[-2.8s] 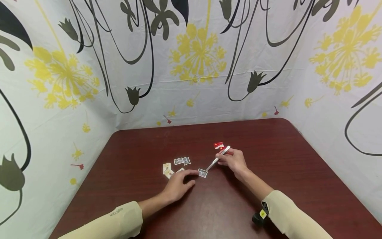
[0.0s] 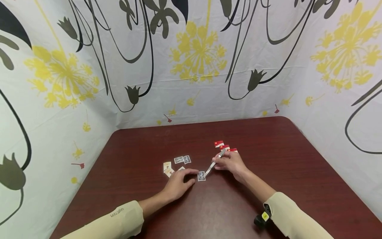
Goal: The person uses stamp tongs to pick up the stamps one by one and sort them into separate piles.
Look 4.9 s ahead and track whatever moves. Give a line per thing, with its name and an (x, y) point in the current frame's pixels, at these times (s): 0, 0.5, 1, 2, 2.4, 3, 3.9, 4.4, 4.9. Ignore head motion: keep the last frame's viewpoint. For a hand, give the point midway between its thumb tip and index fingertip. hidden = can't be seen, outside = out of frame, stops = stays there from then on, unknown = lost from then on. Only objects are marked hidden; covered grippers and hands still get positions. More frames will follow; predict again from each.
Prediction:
metal stamp tongs: (215, 163) (216, 167) (219, 164) (219, 165) (219, 164) (219, 164) (218, 163) (218, 162) (222, 160)
right hand: (217, 159) (218, 165) (222, 162) (222, 161) (221, 162) (222, 161) (221, 160) (221, 160) (226, 157)

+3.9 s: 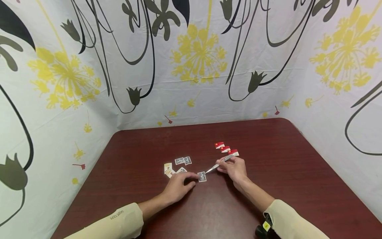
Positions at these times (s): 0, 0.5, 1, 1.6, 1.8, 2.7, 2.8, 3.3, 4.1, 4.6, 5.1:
metal stamp tongs: (219, 164) (219, 163) (223, 161) (237, 159) (243, 160) (248, 160) (248, 160) (248, 160) (242, 153) (226, 152) (213, 152)
blue-grey postage stamp: (202, 177) (202, 177) (205, 173) (217, 171) (224, 172) (229, 173) stops
left hand: (201, 180) (201, 180) (201, 180) (201, 180) (201, 180) (201, 180) (201, 180) (201, 180) (188, 163) stops
right hand: (222, 160) (222, 160) (226, 158) (240, 155) (246, 156) (251, 158) (251, 157) (251, 157) (245, 150) (230, 148) (217, 148)

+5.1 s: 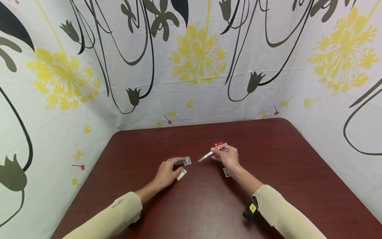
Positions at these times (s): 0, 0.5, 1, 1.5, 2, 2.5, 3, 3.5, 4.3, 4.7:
metal stamp tongs: (213, 152) (205, 154) (204, 155) (203, 155) (204, 155) (205, 154) (205, 152) (205, 152) (205, 155) (205, 156)
right hand: (216, 148) (209, 151) (206, 152) (206, 152) (207, 151) (208, 150) (208, 150) (208, 149) (208, 152) (207, 154)

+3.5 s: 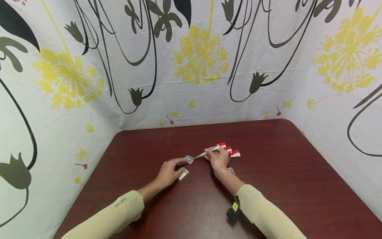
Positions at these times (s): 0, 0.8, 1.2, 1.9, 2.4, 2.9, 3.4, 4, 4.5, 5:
metal stamp tongs: (207, 152) (207, 156) (206, 156) (206, 154) (205, 152) (206, 153) (208, 151) (219, 149) (238, 154) (252, 162)
blue-grey postage stamp: (189, 159) (189, 161) (189, 162) (189, 162) (189, 162) (189, 162) (191, 160) (201, 158) (218, 162) (230, 169)
right hand: (210, 149) (210, 153) (209, 154) (209, 151) (209, 150) (209, 150) (211, 148) (222, 146) (242, 150) (255, 158)

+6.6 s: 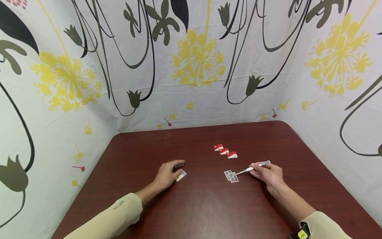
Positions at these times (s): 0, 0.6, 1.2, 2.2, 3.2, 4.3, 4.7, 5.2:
metal stamp tongs: (253, 167) (253, 164) (254, 158) (219, 153) (201, 155) stops
right hand: (255, 165) (256, 160) (257, 154) (223, 150) (204, 152) (201, 152) stops

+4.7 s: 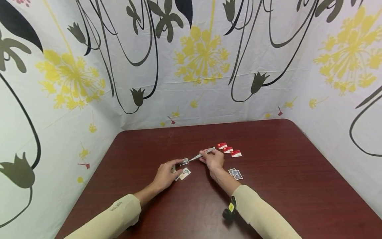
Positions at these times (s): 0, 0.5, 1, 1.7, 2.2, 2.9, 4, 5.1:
metal stamp tongs: (202, 154) (202, 154) (202, 153) (202, 153) (201, 154) (200, 154) (202, 151) (224, 147)
blue-grey postage stamp: (184, 161) (184, 161) (184, 161) (184, 161) (184, 160) (184, 160) (185, 159) (205, 156)
right hand: (205, 151) (204, 151) (205, 149) (205, 150) (205, 151) (203, 151) (205, 148) (227, 143)

